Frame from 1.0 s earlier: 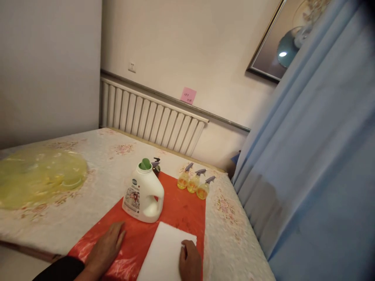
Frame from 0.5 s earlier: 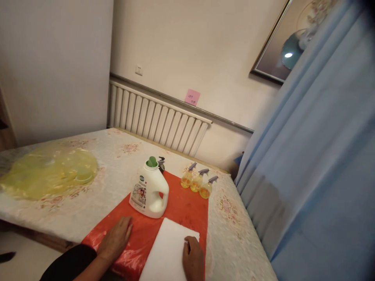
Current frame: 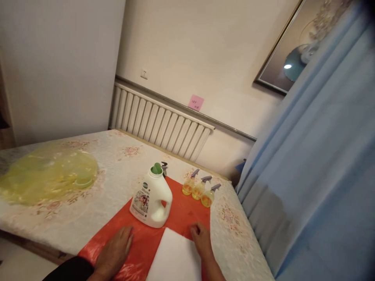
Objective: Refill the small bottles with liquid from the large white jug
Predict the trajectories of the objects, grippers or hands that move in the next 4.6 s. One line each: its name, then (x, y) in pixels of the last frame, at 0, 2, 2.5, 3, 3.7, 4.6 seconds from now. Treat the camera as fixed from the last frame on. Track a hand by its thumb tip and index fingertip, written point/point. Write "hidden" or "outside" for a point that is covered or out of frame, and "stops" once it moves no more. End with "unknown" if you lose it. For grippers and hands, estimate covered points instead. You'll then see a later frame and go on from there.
clear pink bottle: hidden hidden (174, 242) (170, 257) (175, 269) (175, 271)
grey and pale green spray head: (165, 166) hidden (206, 235) (206, 242) (207, 250) (208, 246)
left hand: (131, 235)/(132, 228) (131, 232)/(133, 227) (157, 236)/(158, 224) (153, 241)/(165, 242) (160, 264)/(171, 262) (157, 261)/(167, 264)

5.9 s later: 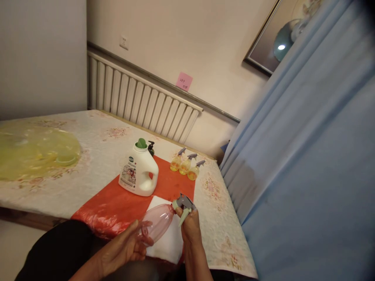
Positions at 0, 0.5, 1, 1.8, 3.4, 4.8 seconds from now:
clear pink bottle: (156, 223) (156, 224) (155, 224) (150, 225) (138, 223) (149, 226)
grey and pale green spray head: (185, 205) (184, 204) (183, 204) (198, 196) (185, 189) (175, 198)
left hand: (140, 220)/(152, 224) (140, 219)/(152, 219) (142, 225)/(150, 222) (133, 227)/(142, 224) (120, 226)/(133, 224) (131, 228)/(143, 220)
right hand: (175, 208)/(178, 200) (176, 207)/(179, 200) (175, 208)/(178, 200) (190, 195)/(192, 192) (185, 189)/(188, 188) (148, 234)/(157, 208)

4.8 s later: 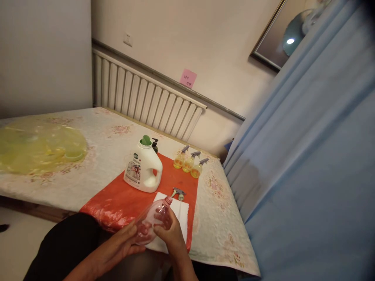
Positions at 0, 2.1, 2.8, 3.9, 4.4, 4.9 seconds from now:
clear pink bottle: (154, 221) (153, 226) (158, 223) (138, 206) (144, 194) (144, 195)
large white jug with green spout: (143, 167) (143, 167) (143, 167) (143, 167) (139, 166) (135, 150)
right hand: (153, 229)/(162, 204) (153, 237)/(163, 205) (154, 240)/(168, 205) (158, 175)/(164, 168) (149, 171)/(151, 169) (144, 149)/(149, 150)

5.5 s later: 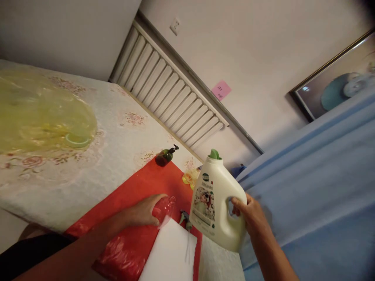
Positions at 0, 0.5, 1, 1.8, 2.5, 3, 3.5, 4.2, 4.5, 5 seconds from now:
large white jug with green spout: (217, 203) (221, 253) (220, 255) (219, 255) (220, 252) stops
left hand: (156, 221)/(167, 196) (159, 221)/(169, 195) (160, 222)/(170, 193) (159, 221)/(170, 198) (159, 222)/(171, 201) (159, 223)/(169, 204) unknown
right hand: (230, 198)/(234, 203) (232, 246)/(228, 237) (235, 246)/(224, 225) (225, 238)/(216, 218) (222, 233)/(216, 215) (223, 231)/(216, 214) stops

